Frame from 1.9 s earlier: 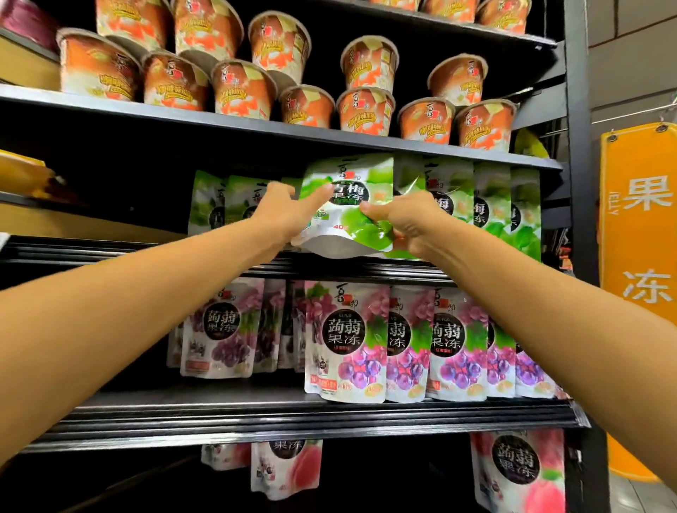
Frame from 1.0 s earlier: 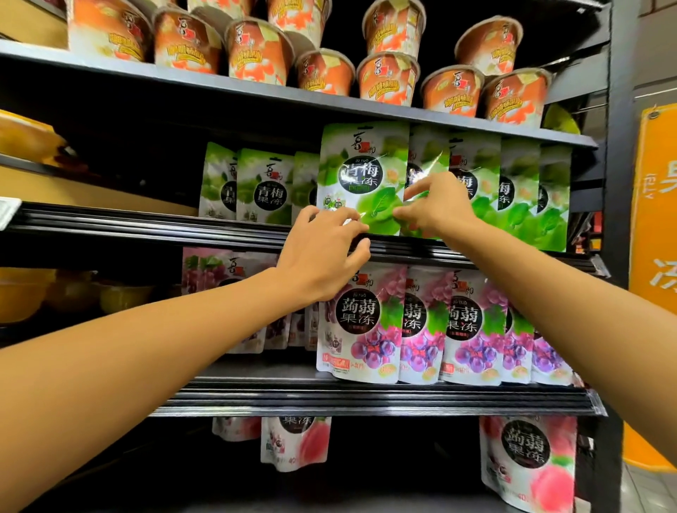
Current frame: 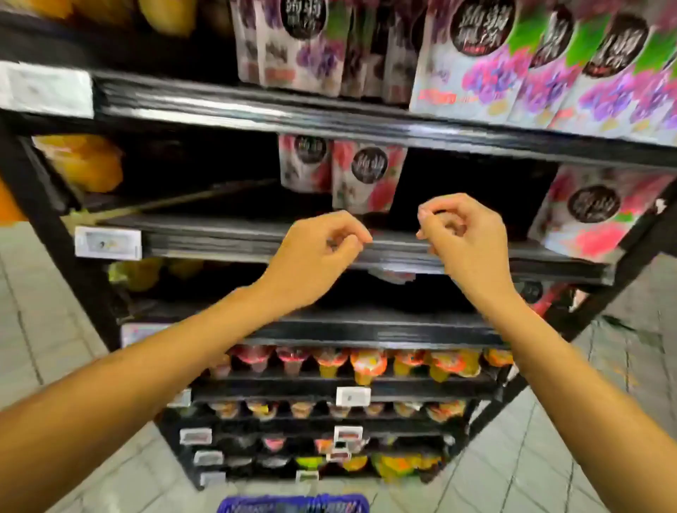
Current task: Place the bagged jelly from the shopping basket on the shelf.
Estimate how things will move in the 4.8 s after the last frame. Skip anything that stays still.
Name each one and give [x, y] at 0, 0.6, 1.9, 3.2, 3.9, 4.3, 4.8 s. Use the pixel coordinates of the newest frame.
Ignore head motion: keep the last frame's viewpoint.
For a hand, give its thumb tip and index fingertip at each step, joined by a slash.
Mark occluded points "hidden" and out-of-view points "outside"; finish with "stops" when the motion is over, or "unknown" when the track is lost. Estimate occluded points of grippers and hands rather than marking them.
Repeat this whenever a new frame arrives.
red strawberry jelly pouch: hidden outside outside [358, 509] [437, 423] [485, 402] [494, 339]
red strawberry jelly pouch: hidden outside outside [277, 493] [324, 398] [379, 378] [406, 361]
left hand: [353, 236]/[365, 241] outside outside outside/[276, 504] [320, 430]/[322, 404] [383, 406]/[378, 384] [415, 383]/[404, 367]
right hand: [425, 211]/[423, 214] outside outside outside [413, 465]/[429, 452] [469, 436]/[483, 422] [487, 362]/[492, 353]

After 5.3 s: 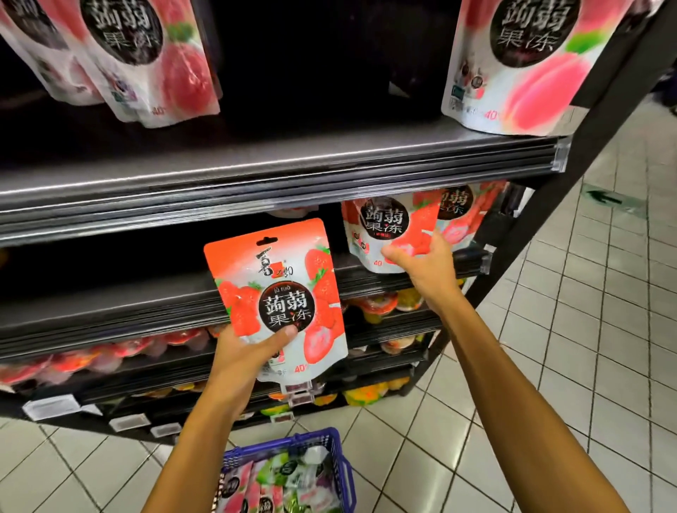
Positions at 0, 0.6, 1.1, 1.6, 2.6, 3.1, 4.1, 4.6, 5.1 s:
red strawberry jelly pouch: [388, 222] [390, 218] [392, 217] [403, 219] stops
red strawberry jelly pouch: [281, 305] [283, 309] [294, 306] [328, 289] [334, 227] [344, 227] hidden hidden hidden
left hand: [297, 333]/[283, 307] [295, 339]/[284, 314] [305, 335]/[297, 310] [334, 313]/[328, 290] [342, 305]/[318, 263] [350, 302]/[330, 261] [218, 511]/[225, 510] outside [237, 509]/[230, 500]
right hand: [381, 251]/[396, 241] [414, 256]/[415, 243] [421, 249]/[420, 242] [348, 314]/[354, 279] [373, 266]/[373, 254] [384, 260]/[386, 258] [296, 483]/[291, 476] outside outside

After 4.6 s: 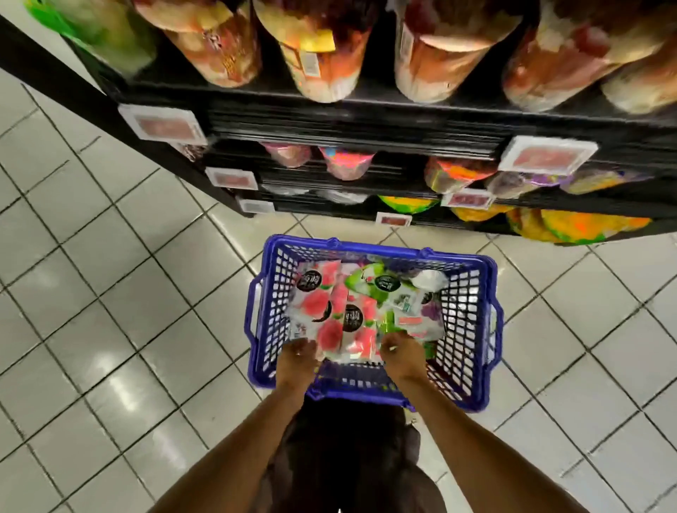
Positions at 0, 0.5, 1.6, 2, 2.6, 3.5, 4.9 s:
left hand: [311, 347]/[316, 358] [319, 308]/[313, 298] unknown
right hand: [385, 348]/[378, 344] [349, 327]/[362, 333] unknown

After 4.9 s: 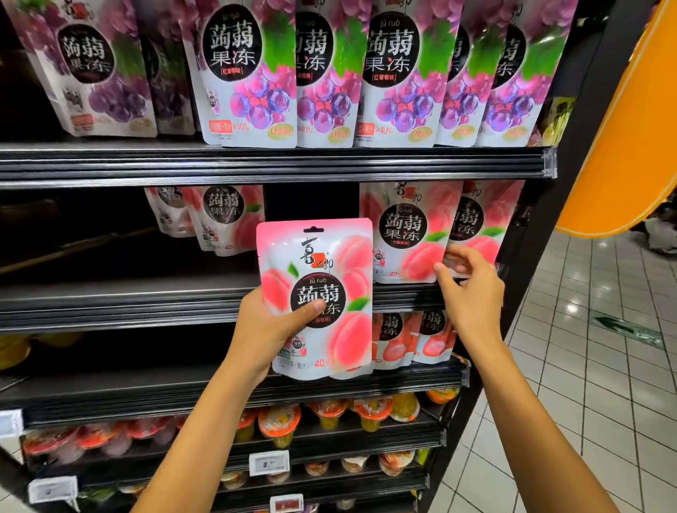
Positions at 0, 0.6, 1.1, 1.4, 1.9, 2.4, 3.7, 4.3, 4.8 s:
pink peach jelly pouch: [406, 227] [410, 222] [410, 222] [410, 222] [410, 222] [424, 223] [427, 226] [432, 221] hidden
pink peach jelly pouch: [316, 299] [344, 243] [337, 235] [333, 232] [335, 234] [359, 232] [371, 235] stops
left hand: [324, 306]/[311, 283] [336, 263]/[299, 231] [347, 308]/[343, 270] [343, 308]/[338, 270] [346, 318]/[341, 282] [360, 316]/[359, 286] [361, 318]/[358, 293] [348, 327]/[350, 303] outside/[232, 495]
right hand: [438, 263]/[444, 248] [365, 254]/[372, 240] [367, 260]/[372, 250] [373, 268]/[368, 262] [379, 275]/[395, 276] [397, 273]/[417, 278] [436, 260]/[435, 261] [448, 262]/[451, 259] [299, 470]/[297, 475]

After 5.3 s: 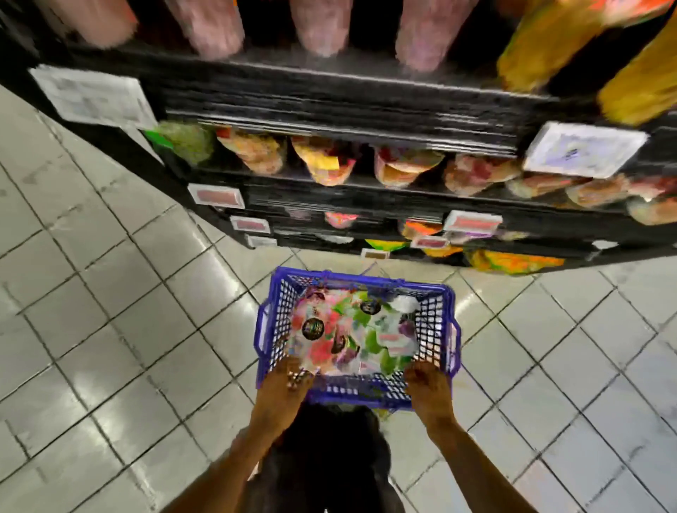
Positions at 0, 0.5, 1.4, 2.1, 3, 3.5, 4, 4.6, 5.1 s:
green plum jelly pouch: [370, 308] [364, 310] [367, 331] [318, 332] [324, 334] [371, 298] hidden hidden hidden
green plum jelly pouch: [379, 347] [379, 347] hidden [367, 333] [401, 345] [610, 365] hidden hidden hidden
left hand: [308, 380]/[306, 372] [315, 344]/[299, 335] [329, 349]/[308, 342] [320, 335]/[310, 333] [324, 335]/[310, 331] [399, 328]/[338, 264] unknown
right hand: [407, 383]/[402, 385] [368, 329]/[376, 309] [352, 360]/[384, 326] [379, 360]/[375, 362] [405, 366]/[399, 365] [585, 444]/[534, 381] unknown

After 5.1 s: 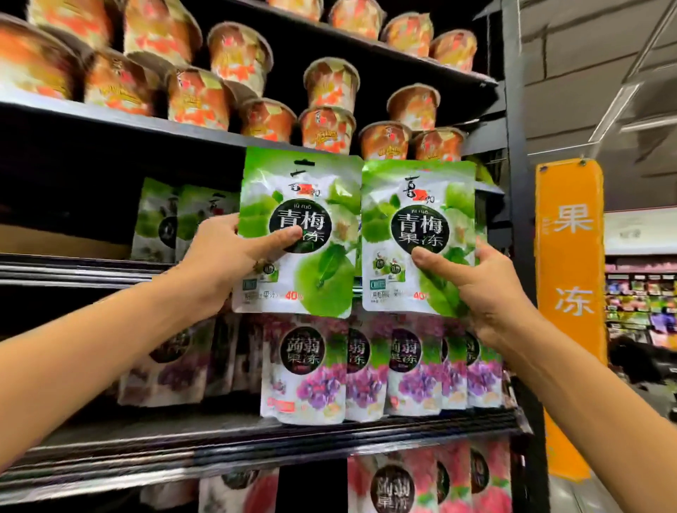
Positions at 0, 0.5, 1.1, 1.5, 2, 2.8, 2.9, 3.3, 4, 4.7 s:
green plum jelly pouch: [299, 231] [164, 219] [141, 223] [128, 235] [131, 229] [168, 215] [176, 215] [182, 202] [174, 202] [181, 202]
green plum jelly pouch: [418, 235] [305, 223] [251, 204] [243, 204] [234, 208] [265, 199] stops
left hand: [300, 230]/[289, 232] [167, 214]/[161, 216] [144, 217]/[133, 221] [129, 231]/[117, 232] [134, 224]/[120, 225] [167, 208]/[157, 215] [176, 209]/[164, 221] [164, 213]/[162, 200] [157, 266]/[170, 231] [168, 270]/[182, 246]
right hand: [412, 254]/[437, 234] [289, 232]/[316, 226] [225, 216]/[278, 203] [250, 241]/[279, 241] [238, 242]/[263, 250] [229, 198]/[241, 227] [195, 219]/[209, 234] [188, 211]/[202, 209] [209, 252]/[222, 247] [213, 251]/[224, 244]

